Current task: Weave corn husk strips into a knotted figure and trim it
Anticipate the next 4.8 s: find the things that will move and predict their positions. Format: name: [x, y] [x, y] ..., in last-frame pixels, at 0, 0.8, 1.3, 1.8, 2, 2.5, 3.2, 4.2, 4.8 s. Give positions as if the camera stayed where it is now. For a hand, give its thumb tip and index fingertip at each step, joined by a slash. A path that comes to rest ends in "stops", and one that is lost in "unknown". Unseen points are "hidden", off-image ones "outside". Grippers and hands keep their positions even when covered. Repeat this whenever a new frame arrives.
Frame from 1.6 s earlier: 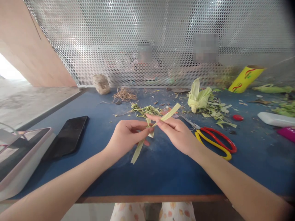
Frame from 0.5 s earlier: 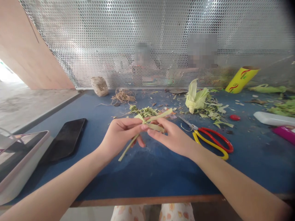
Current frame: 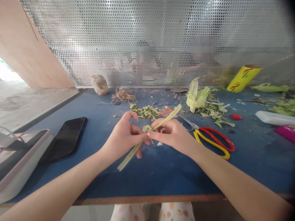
knotted corn husk strips: [148, 130] [149, 134] [151, 132] [151, 130] [152, 127] [152, 130] [151, 124] [148, 126] [147, 127]
left hand: [151, 135]/[138, 122] [153, 143]/[135, 128] [157, 139]/[138, 131] [144, 121]/[145, 126] [147, 123]/[148, 126] [154, 137]/[151, 129] [150, 131]/[150, 123] [148, 128]/[145, 130] [150, 127]/[147, 130]
right hand: [148, 135]/[149, 136] [149, 136]/[150, 135] [152, 131]/[153, 132] [152, 133]/[152, 135] [153, 128]/[151, 134] [153, 126]/[150, 133] [154, 131]/[154, 121] [155, 130]/[158, 125] [156, 131]/[163, 126]

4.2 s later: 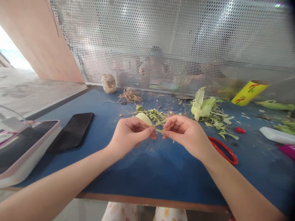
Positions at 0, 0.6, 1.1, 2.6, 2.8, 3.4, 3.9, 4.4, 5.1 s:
knotted corn husk strips: [156, 128] [155, 129] [156, 133] [162, 131] [159, 130] [160, 131] stops
left hand: [156, 129]/[153, 132] [158, 129]/[154, 132] [163, 142]/[157, 121] [162, 140]/[158, 130] [159, 136]/[158, 132] [162, 138]/[160, 131] [157, 137]/[153, 142] [160, 136]/[152, 119] [159, 130]/[156, 127]
right hand: [162, 133]/[166, 128] [163, 133]/[170, 130] [157, 136]/[154, 128] [163, 126]/[156, 129] [162, 128]/[159, 130] [160, 132]/[158, 134] [163, 129]/[162, 132] [157, 136]/[157, 131] [158, 134]/[157, 135]

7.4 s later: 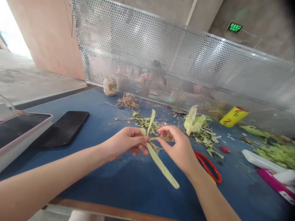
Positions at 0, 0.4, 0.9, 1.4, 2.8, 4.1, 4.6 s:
left hand: [152, 138]/[150, 145] [151, 136]/[147, 142] [149, 132]/[147, 139] [151, 140]/[151, 139] [147, 136]/[149, 132] [154, 149]/[157, 149] [154, 143]/[156, 145]
right hand: [159, 140]/[157, 133] [156, 155]/[144, 150] [152, 151]/[143, 151] [159, 140]/[155, 139] [162, 136]/[172, 116] [156, 140]/[156, 140] [159, 140]/[153, 139]

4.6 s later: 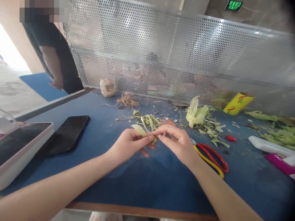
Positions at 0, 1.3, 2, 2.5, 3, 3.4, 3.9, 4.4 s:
knotted corn husk strips: [151, 136] [153, 139] [153, 136] [154, 138] [153, 138] [150, 141] [151, 140] [152, 147]
left hand: [156, 140]/[157, 142] [150, 135]/[153, 139] [155, 142]/[158, 144] [159, 143]/[158, 149] [156, 139]/[155, 147] [159, 147]/[158, 153] [158, 139]/[158, 151] [162, 154]/[160, 161]
right hand: [160, 137]/[154, 136] [160, 144]/[147, 134] [155, 142]/[158, 141] [154, 145]/[157, 133] [157, 137]/[171, 112] [155, 143]/[152, 138] [155, 140]/[154, 138] [153, 142]/[152, 140]

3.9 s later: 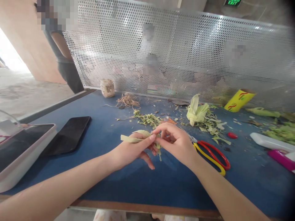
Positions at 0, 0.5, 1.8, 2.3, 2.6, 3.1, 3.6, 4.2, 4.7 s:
knotted corn husk strips: [153, 139] [153, 146] [155, 146] [156, 143] stops
left hand: [159, 137]/[159, 149] [164, 152]/[161, 159] [155, 151]/[159, 154] [157, 154]/[160, 152] [157, 150]/[158, 152] [158, 151]/[160, 151] [157, 151]/[160, 150] [160, 150]/[161, 149] [160, 151]/[162, 151]
right hand: [156, 139]/[155, 137] [154, 141]/[153, 138] [159, 146]/[158, 149] [160, 141]/[159, 142] [159, 146]/[159, 148] [160, 143]/[161, 147] [162, 144]/[160, 145] [161, 145]/[153, 141] [160, 146]/[152, 138]

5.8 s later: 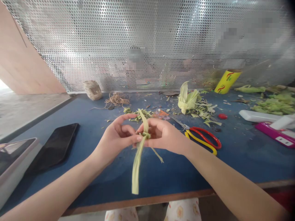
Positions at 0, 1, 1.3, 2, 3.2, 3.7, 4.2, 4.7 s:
knotted corn husk strips: [145, 135] [151, 127] [147, 127] [145, 130] [143, 130] [141, 134] [139, 132] [137, 130]
left hand: [143, 137]/[137, 118] [138, 129]/[135, 118] [138, 132]/[137, 119] [144, 135]/[143, 123] [146, 135]/[147, 132] [149, 138]/[148, 136] [143, 133]/[143, 135] [142, 130]/[140, 121]
right hand: [142, 147]/[140, 133] [145, 132]/[146, 128] [145, 132]/[146, 128] [143, 137]/[145, 131] [145, 127]/[138, 125] [146, 126]/[141, 124] [148, 135]/[149, 136] [144, 136]/[141, 124]

